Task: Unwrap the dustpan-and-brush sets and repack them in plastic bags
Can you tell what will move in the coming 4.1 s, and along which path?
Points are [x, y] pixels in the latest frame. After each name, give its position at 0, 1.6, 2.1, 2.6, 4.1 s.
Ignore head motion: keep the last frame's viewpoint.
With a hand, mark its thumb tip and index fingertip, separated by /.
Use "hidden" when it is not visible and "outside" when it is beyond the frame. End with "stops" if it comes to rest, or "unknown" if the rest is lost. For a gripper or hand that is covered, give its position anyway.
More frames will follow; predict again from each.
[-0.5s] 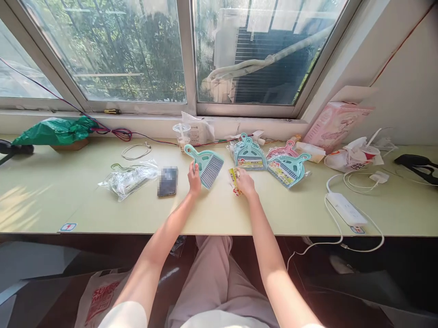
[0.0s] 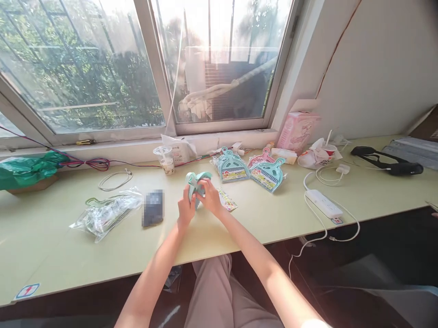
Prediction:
mint green dustpan: [193, 186] [198, 199] [195, 197] [200, 198] [188, 187]
mint green hand brush: [201, 184] [250, 212] [195, 199] [201, 200] [189, 186]
yellow label card: [227, 201] [227, 201] [227, 201] hidden [193, 192]
left hand: [193, 193]/[189, 185] [187, 188]/[187, 188] [193, 194]/[197, 189] [193, 192]/[198, 190] [185, 189]/[180, 185]
right hand: [196, 191]/[196, 184] [254, 196]/[252, 194] [202, 188]/[202, 184] [199, 187]/[200, 185] [196, 190]/[201, 193]

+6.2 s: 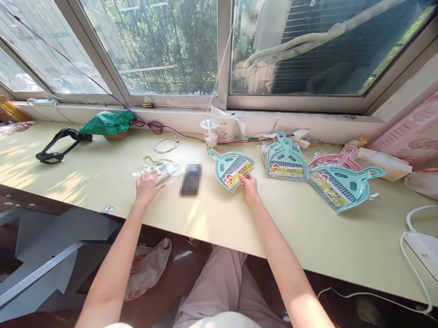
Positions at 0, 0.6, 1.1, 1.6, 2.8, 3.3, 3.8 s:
mint green dustpan: [231, 168] [227, 169] [222, 172] [230, 166] [221, 168] [219, 169] [230, 160]
mint green hand brush: [232, 167] [230, 169] [224, 172] [231, 167] [223, 169] [222, 170] [232, 161]
yellow label card: [238, 175] [237, 178] [230, 180] [234, 175] [232, 178] [232, 179] [239, 177]
clear plastic bag: [164, 169] [187, 166] [195, 155] [217, 144] [211, 153] [218, 149] [226, 145]
left hand: [162, 182]/[161, 174] [186, 163]/[188, 162] [196, 156]/[199, 155] [217, 164]/[214, 151] [205, 159]/[221, 157] unknown
right hand: [239, 174]/[240, 172] [238, 178]/[236, 174] [231, 178]/[232, 176] [234, 176]/[236, 175] [234, 178]/[231, 174] [235, 179]/[231, 174] [240, 173]/[240, 170]

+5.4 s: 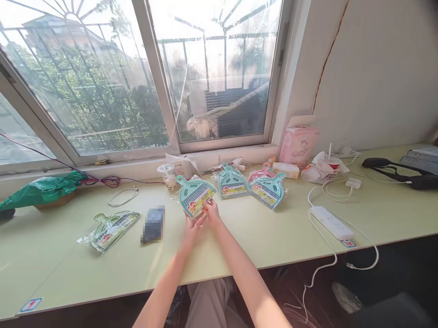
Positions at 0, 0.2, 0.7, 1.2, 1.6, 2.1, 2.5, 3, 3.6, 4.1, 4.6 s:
mint green dustpan: [195, 195] [201, 190] [187, 200] [187, 204] [191, 210] [198, 207] [197, 203] [196, 201] [167, 228] [93, 285] [92, 277]
mint green hand brush: [196, 194] [202, 190] [188, 200] [187, 203] [192, 209] [198, 208] [198, 204] [196, 202] [167, 230] [96, 285] [94, 276]
yellow label card: [201, 202] [205, 200] [193, 207] [190, 210] [195, 217] [202, 219] [200, 215] [198, 214] [173, 243] [108, 293] [104, 286]
clear plastic bag: [195, 191] [200, 188] [187, 202] [187, 205] [191, 211] [198, 210] [198, 206] [196, 204] [168, 232] [96, 286] [94, 279]
bagged olive green dustpan set: [112, 229] [112, 229] [112, 229] [112, 229] [112, 229] [112, 229] [112, 229] [112, 229] [106, 253] [87, 264] [95, 254]
left hand: [203, 216]/[190, 207] [192, 212]/[188, 210] [186, 210]/[184, 209] [181, 217]/[183, 214] [190, 221]/[190, 214] [192, 225]/[189, 209] [192, 213]/[177, 207] [142, 239]/[127, 223] [99, 270]/[99, 271] [67, 299]/[71, 292] [60, 292]/[60, 284]
right hand: [202, 201]/[204, 198] [207, 200]/[210, 196] [200, 204]/[200, 206] [197, 209]/[197, 210] [202, 212]/[204, 210] [208, 211]/[210, 204] [207, 208]/[210, 205] [204, 208]/[206, 206] [177, 231]/[181, 227] [113, 272]/[115, 268] [111, 260]/[113, 258]

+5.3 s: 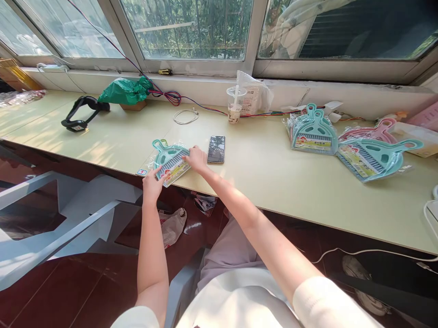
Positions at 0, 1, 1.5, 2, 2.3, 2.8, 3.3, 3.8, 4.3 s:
mint green dustpan: [170, 161] [189, 130] [190, 130] [190, 128] stops
mint green hand brush: [170, 162] [191, 130] [191, 131] [191, 129] stops
yellow label card: [176, 171] [194, 138] [192, 138] [192, 137] stops
clear plastic bag: [170, 163] [189, 132] [189, 132] [189, 130] stops
mint green dustpan: [314, 132] [314, 132] [314, 132] [313, 136] [314, 138] [314, 142] [288, 139] [286, 134] [293, 150]
mint green hand brush: [314, 134] [314, 134] [314, 134] [313, 138] [314, 139] [315, 143] [288, 139] [287, 135] [295, 150]
yellow label card: [313, 144] [313, 144] [313, 144] [312, 146] [315, 146] [315, 147] [289, 141] [293, 138] [315, 146]
clear plastic bag: [314, 135] [314, 135] [314, 135] [313, 138] [314, 140] [314, 143] [289, 138] [288, 131] [262, 135]
right hand: [183, 157]/[188, 156] [278, 117]/[276, 112] [319, 144]/[334, 141] [334, 141]/[337, 141] [341, 141]/[341, 138] [344, 141]/[355, 136] [305, 141]/[309, 140] [296, 145]/[295, 146] [310, 151]/[308, 149]

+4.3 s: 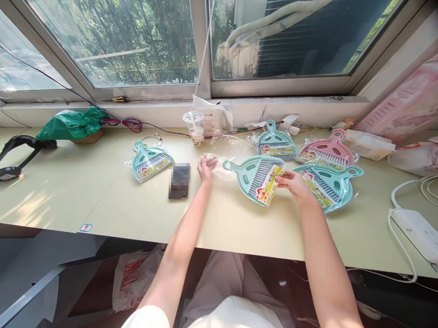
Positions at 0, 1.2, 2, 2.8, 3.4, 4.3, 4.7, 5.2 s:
mint green dustpan: [257, 178] [266, 184] [257, 180] [251, 189] [246, 186] [245, 173] [248, 175] [244, 167]
mint green hand brush: [259, 179] [268, 191] [333, 224] [315, 240] [248, 187] [247, 177] [251, 179] [246, 168]
yellow label card: [270, 184] [316, 252] [316, 252] [316, 252] [316, 252] [304, 263] [354, 289] [260, 188]
clear plastic bag: [224, 164] [233, 173] stops
left hand: [203, 156]/[208, 154] [254, 179]/[251, 167] [242, 168]/[244, 167] [240, 170]/[241, 168] [241, 170]/[243, 165] [240, 173]/[237, 165] [243, 172]/[239, 163] [241, 171]/[236, 158]
right hand: [273, 178]/[273, 173] [276, 184]/[274, 180] [308, 194]/[307, 199] [301, 201]/[300, 197] [243, 167]/[246, 160] [283, 266]/[276, 241] [289, 211]/[279, 197] [237, 186]/[239, 170]

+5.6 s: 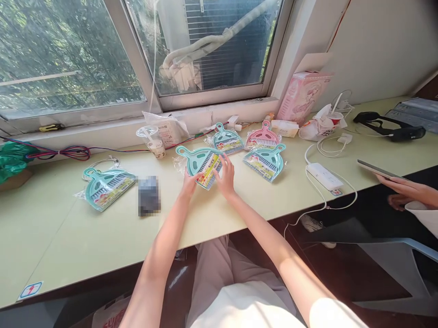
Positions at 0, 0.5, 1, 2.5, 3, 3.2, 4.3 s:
mint green dustpan: [201, 165] [206, 165] [205, 180] [215, 159] [209, 162] [211, 164] [200, 167]
mint green hand brush: [203, 165] [207, 165] [207, 179] [216, 161] [210, 163] [212, 165] [201, 168]
yellow label card: [210, 171] [213, 172] [214, 183] [223, 167] [218, 170] [221, 172] [207, 175]
clear plastic bag: [180, 165] [180, 165] [187, 168] [213, 155] [208, 160] [213, 164] [202, 168]
left hand: [204, 172]/[196, 161] [201, 169]/[198, 159] [178, 173]/[180, 171] [212, 176]/[214, 167] [202, 170]/[206, 167] [210, 175]/[207, 168] [194, 176]/[194, 174]
right hand: [214, 170]/[218, 158] [217, 171]/[218, 169] [217, 178]/[217, 176] [223, 168]/[225, 167] [219, 170]/[220, 168] [223, 167]/[223, 166] [224, 172]/[220, 165]

